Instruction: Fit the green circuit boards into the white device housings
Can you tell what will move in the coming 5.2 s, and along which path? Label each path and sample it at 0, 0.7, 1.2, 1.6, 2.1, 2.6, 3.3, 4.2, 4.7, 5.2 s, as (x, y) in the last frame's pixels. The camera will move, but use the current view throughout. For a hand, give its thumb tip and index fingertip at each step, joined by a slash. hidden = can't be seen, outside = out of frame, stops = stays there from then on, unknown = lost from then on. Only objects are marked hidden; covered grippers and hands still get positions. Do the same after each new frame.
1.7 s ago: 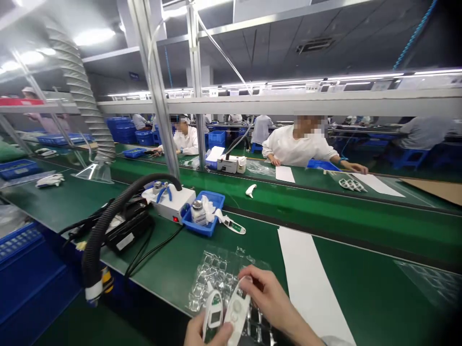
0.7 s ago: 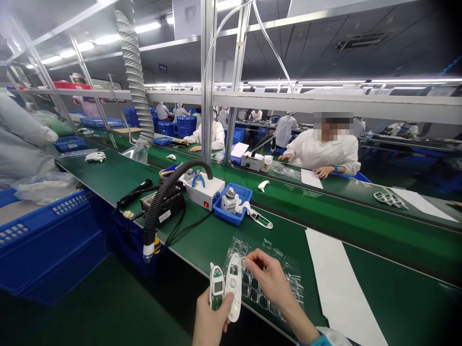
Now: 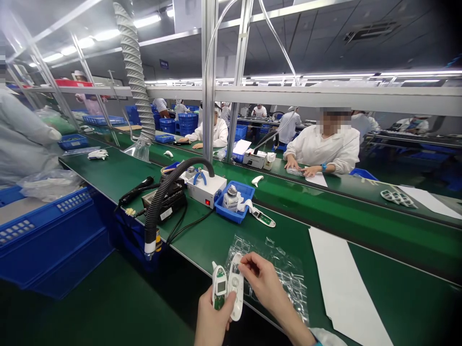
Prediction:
white thermometer housing with green circuit board: (219, 286) (155, 300) (138, 288) (121, 303) (143, 304) (160, 306) (205, 287) hidden hidden hidden
white thermometer front cover: (235, 285) (185, 285) (160, 276) (145, 286) (181, 292) (194, 303) (208, 294) hidden hidden hidden
left hand: (238, 289)/(232, 298) (171, 291)/(176, 289) (139, 272)/(155, 281) (125, 284)/(144, 292) (144, 284)/(160, 286) (159, 290)/(173, 285) (212, 286)/(210, 281) unknown
right hand: (241, 264)/(244, 271) (179, 278)/(180, 291) (160, 260)/(157, 281) (149, 267)/(146, 290) (188, 277)/(175, 296) (202, 291)/(185, 305) (211, 308)/(201, 288) unknown

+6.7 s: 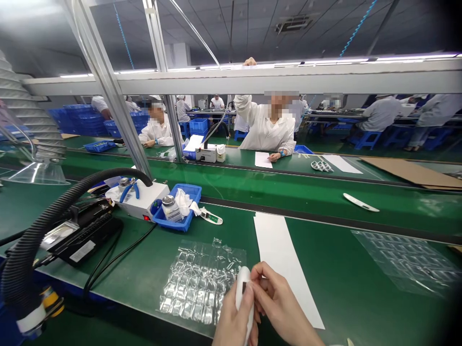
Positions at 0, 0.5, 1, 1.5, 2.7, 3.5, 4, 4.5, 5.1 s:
white thermometer housing with green circuit board: (243, 298) (245, 307) (264, 185) (70, 216) stops
white thermometer front cover: (246, 300) (247, 308) (266, 189) hidden hidden hidden hidden hidden hidden
white thermometer housing with green circuit board: (211, 217) (211, 217) (204, 212) (227, 220) (182, 245) (176, 271) (171, 290) (138, 334) (131, 344)
white thermometer front cover: (360, 203) (360, 203) (360, 203) (360, 203) (360, 203) (293, 192) (204, 248) hidden hidden
left hand: (247, 281)/(256, 291) (244, 288)/(252, 297) (218, 224)/(230, 216) (219, 217)/(219, 215) (184, 252)/(186, 255) unknown
right hand: (249, 278)/(253, 288) (248, 285)/(240, 293) (264, 187)/(265, 187) (243, 213)/(238, 208) (228, 242)/(226, 243) (299, 193)/(304, 194) (229, 230)/(228, 233) (193, 253)/(193, 258) (177, 266)/(180, 274)

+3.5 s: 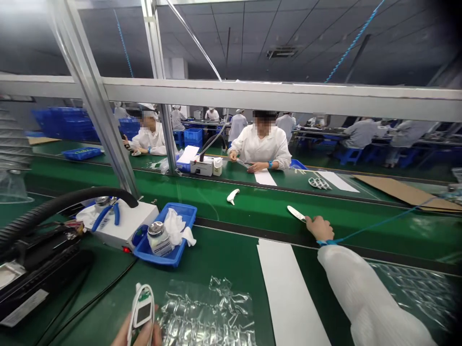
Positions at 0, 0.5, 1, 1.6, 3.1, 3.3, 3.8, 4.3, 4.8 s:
white thermometer front cover: (299, 215) outside hidden hidden hidden hidden hidden hidden hidden
right hand: (304, 216)/(309, 217) (233, 273)/(231, 276) (184, 304)/(183, 311) (161, 341)/outside outside outside outside outside outside

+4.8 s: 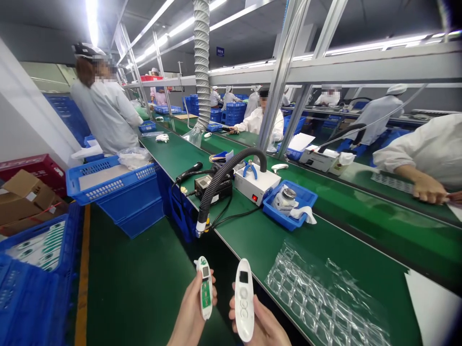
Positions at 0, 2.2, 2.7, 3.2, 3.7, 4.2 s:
white thermometer housing with green circuit board: (205, 287) hidden hidden (235, 272) (229, 289) (230, 307)
white thermometer front cover: (244, 299) hidden hidden (255, 281) (249, 301) (251, 322)
white wiping cloth: (303, 213) (303, 213) (311, 206) (297, 203) (276, 265) (266, 305)
right hand: (254, 294)/(238, 292) (295, 277)/(290, 285) (324, 196)/(323, 206) (294, 194)/(287, 195) (286, 263)/(267, 258) (280, 312)/(259, 315)

